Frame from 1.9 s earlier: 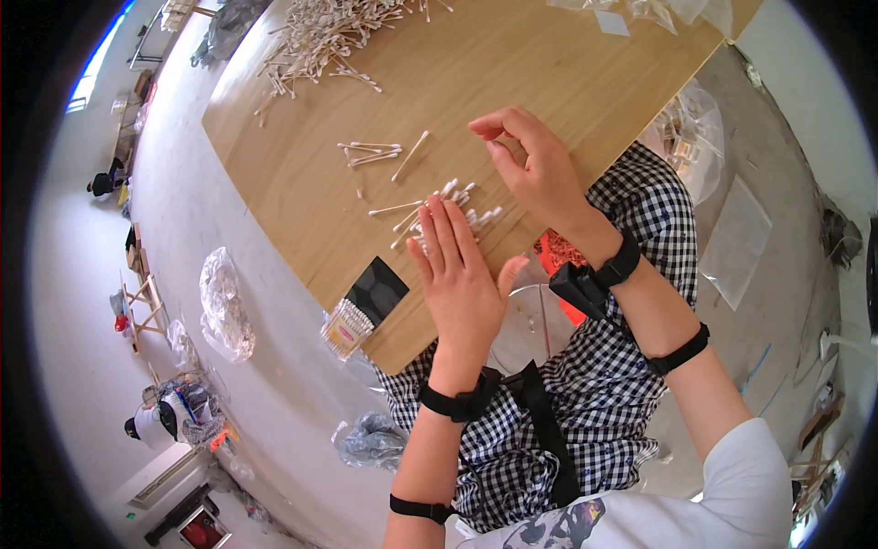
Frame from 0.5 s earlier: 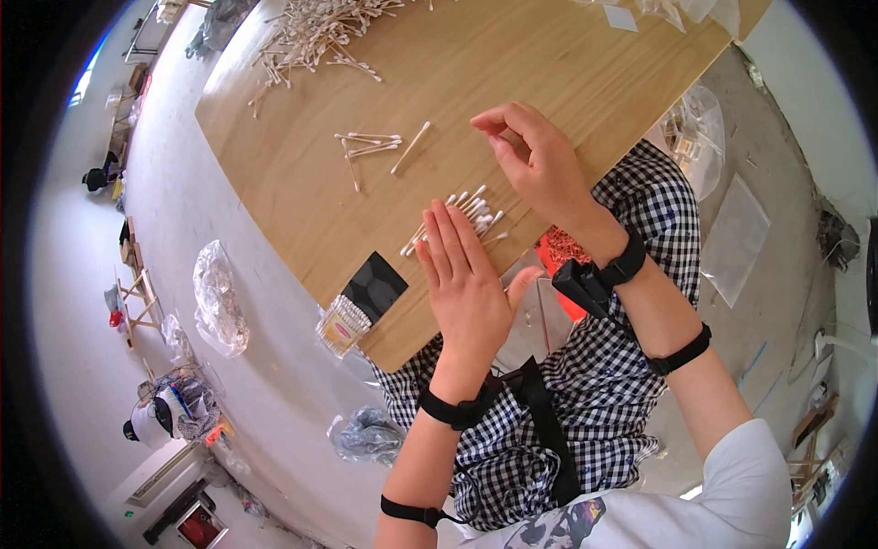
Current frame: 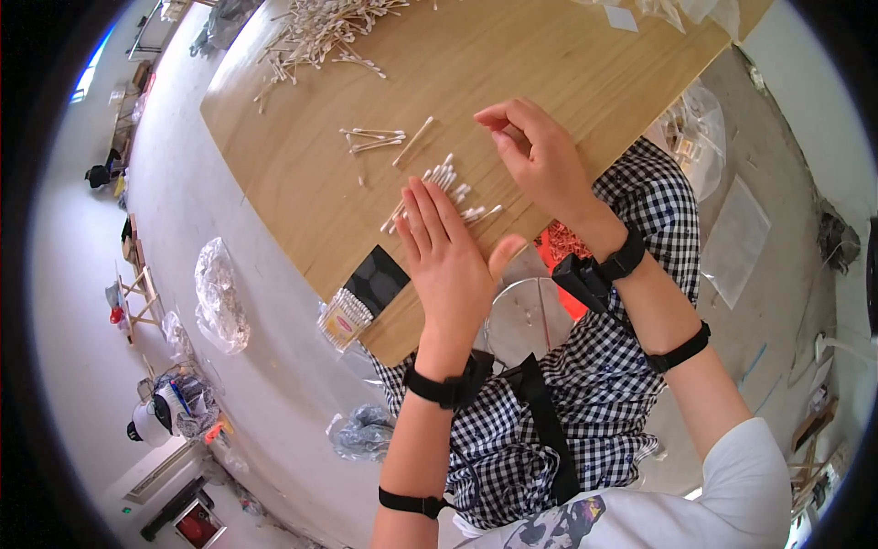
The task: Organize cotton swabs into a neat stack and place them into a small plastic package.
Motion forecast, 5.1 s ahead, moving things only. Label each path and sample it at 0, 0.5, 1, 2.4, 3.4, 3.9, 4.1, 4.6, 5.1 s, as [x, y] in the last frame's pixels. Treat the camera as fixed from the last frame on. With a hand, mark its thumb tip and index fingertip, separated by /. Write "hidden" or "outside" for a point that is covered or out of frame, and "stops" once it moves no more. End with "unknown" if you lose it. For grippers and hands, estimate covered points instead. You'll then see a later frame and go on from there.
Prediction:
row of cotton swabs: [436, 196] [424, 188] [427, 199] [427, 193] [421, 222] [420, 229] stops
single cotton swab: hidden hidden hidden hidden hidden hidden [454, 247] [482, 199] hidden
left hand: [518, 235]/[428, 185] [490, 212]/[404, 164] [487, 228]/[391, 177] [503, 235]/[417, 180] [368, 289]/[359, 250] [384, 278]/[352, 243] [399, 294]/[364, 259] [417, 287]/[380, 249] [396, 279]/[379, 240]
right hand: [499, 135]/[486, 120] [499, 132]/[482, 119] [501, 134]/[488, 120] [502, 136]/[489, 122] [458, 174]/[444, 146] [442, 208]/[440, 188] [461, 247]/[463, 236] [500, 218]/[506, 206] [596, 268]/[590, 260]

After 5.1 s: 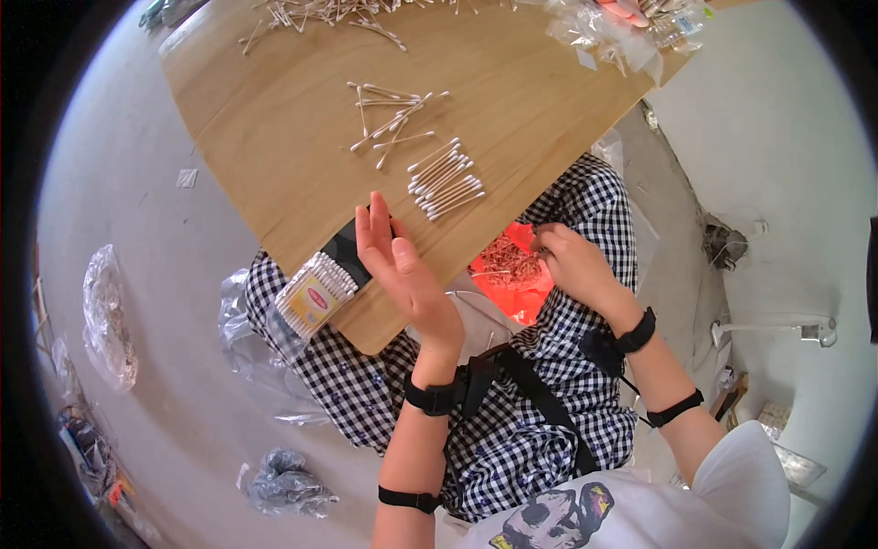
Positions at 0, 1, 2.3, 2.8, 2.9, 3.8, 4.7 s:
row of cotton swabs: [446, 181] [437, 207] [428, 203] [421, 203] [422, 203] hidden hidden
left hand: [392, 240]/[360, 207] [359, 204]/[363, 168] [454, 223]/[386, 175] [387, 227]/[363, 163] [395, 228]/[377, 164] unknown
right hand: [549, 254]/[541, 248] [476, 150]/[441, 144] [471, 153]/[452, 144] [458, 180]/[448, 166] [459, 181]/[446, 166] [482, 186]/[464, 201] [478, 181]/[457, 190]

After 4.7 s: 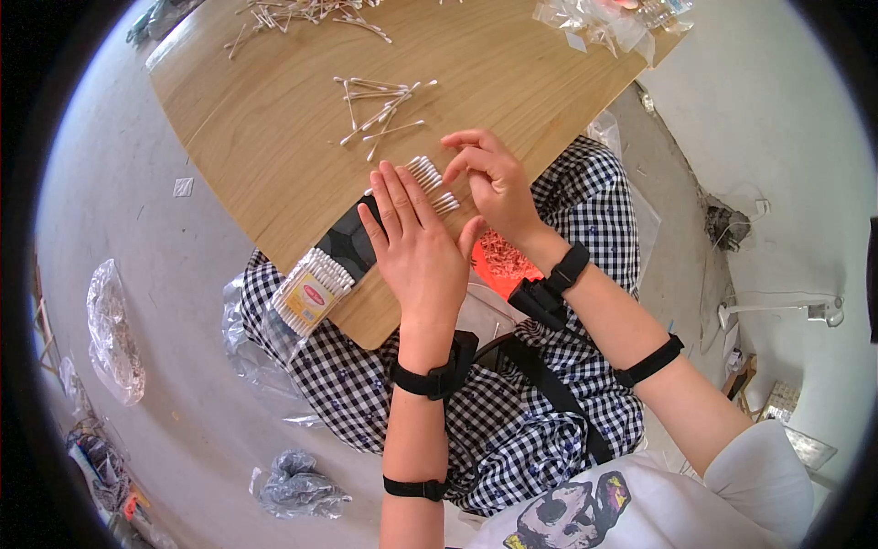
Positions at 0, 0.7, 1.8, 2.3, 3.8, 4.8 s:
row of cotton swabs: hidden [421, 193] [425, 194] [427, 195] [405, 222] [342, 257]
right hand: [473, 169]/[452, 179] [468, 166]/[444, 167] [456, 163]/[438, 160] [451, 163]/[434, 156] [400, 182]/[371, 139] [335, 211]/[300, 177]

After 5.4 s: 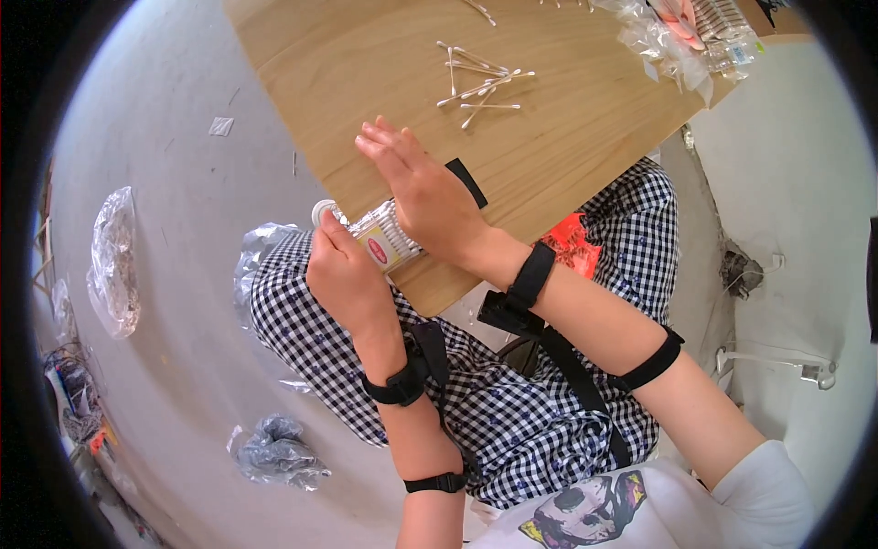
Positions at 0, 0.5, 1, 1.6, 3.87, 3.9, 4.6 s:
small plastic cotton swab package: [381, 243] [380, 241] [382, 248] [429, 243] [461, 205] [461, 206] [467, 199]
left hand: [326, 213]/[345, 231] [370, 237]/[341, 219] [378, 260]/[354, 228] [412, 236]/[390, 219] [460, 201]/[458, 184] [461, 201]/[459, 183] [447, 195]/[455, 183]
right hand: [393, 178]/[360, 141] [425, 140]/[377, 130] [378, 186]/[340, 171] [478, 258]/[424, 208] [490, 192]/[481, 181] [491, 190]/[482, 181] [498, 182]/[471, 171]

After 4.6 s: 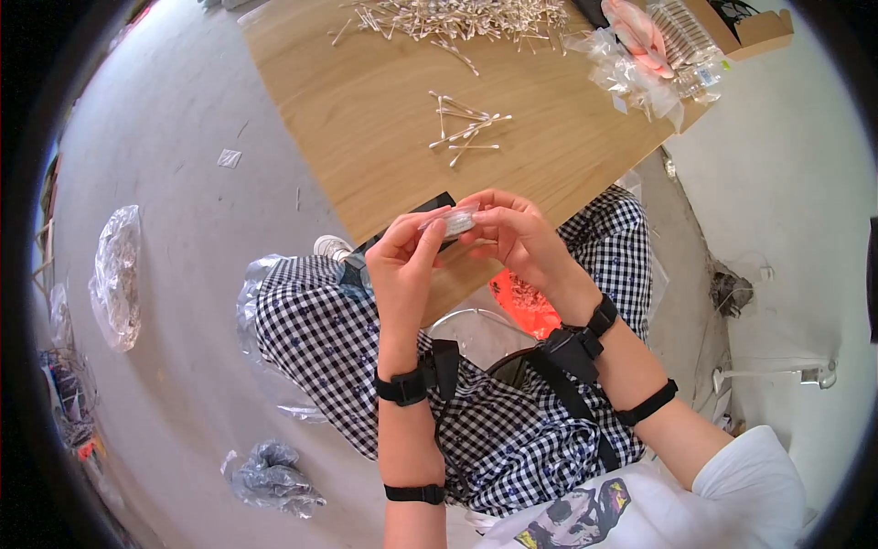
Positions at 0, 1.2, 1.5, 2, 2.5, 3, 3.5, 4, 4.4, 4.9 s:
left hand: [439, 222]/[446, 212] [451, 235]/[448, 226] [443, 237]/[448, 226] [452, 231]/[448, 212] [447, 223]/[440, 208] [446, 225]/[439, 211] [437, 221]/[434, 214] [449, 222]/[442, 217] [450, 222]/[442, 219] [463, 232]/[458, 225]
right hand: [482, 210]/[459, 202] [468, 230]/[464, 224] [478, 220]/[465, 220] [472, 221]/[462, 214] [475, 211]/[473, 205] [477, 212]/[479, 204] [470, 214]/[472, 205] [460, 222]/[463, 215] [475, 218]/[482, 211] [480, 225]/[487, 219]

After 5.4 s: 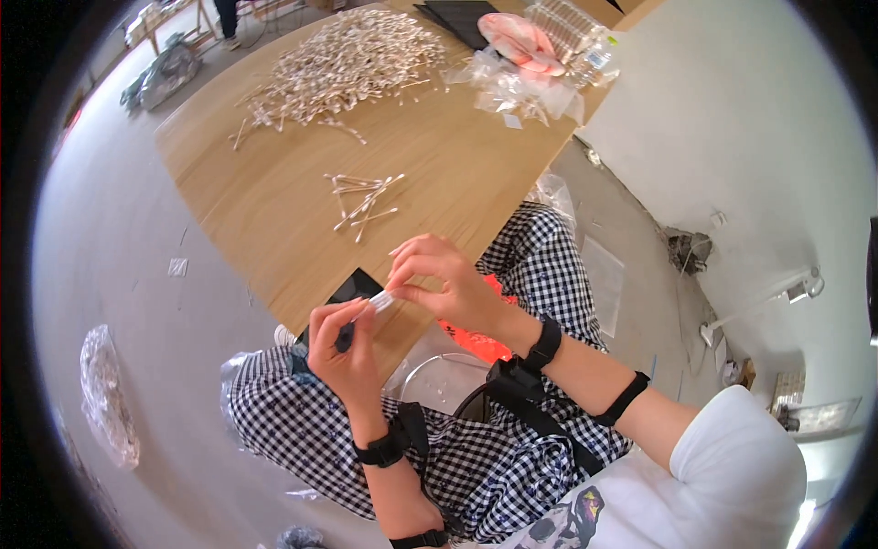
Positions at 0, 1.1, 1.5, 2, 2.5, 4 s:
small plastic cotton swab package: [381, 301] [378, 304] [407, 282] hidden hidden hidden
small loose bunch of cotton swabs: [364, 200] [364, 200] [364, 200] [364, 200] [364, 200] [382, 238]
left hand: [372, 310]/[363, 308] [366, 312]/[363, 298] [351, 306]/[356, 286] [345, 307]/[350, 294] [344, 298]/[353, 286] [368, 277]/[354, 245]
right hand: [393, 297]/[397, 287] [389, 298]/[390, 291] [426, 272]/[422, 268] [619, 170]/[620, 165] [501, 176]/[495, 162] [389, 254]/[379, 235]

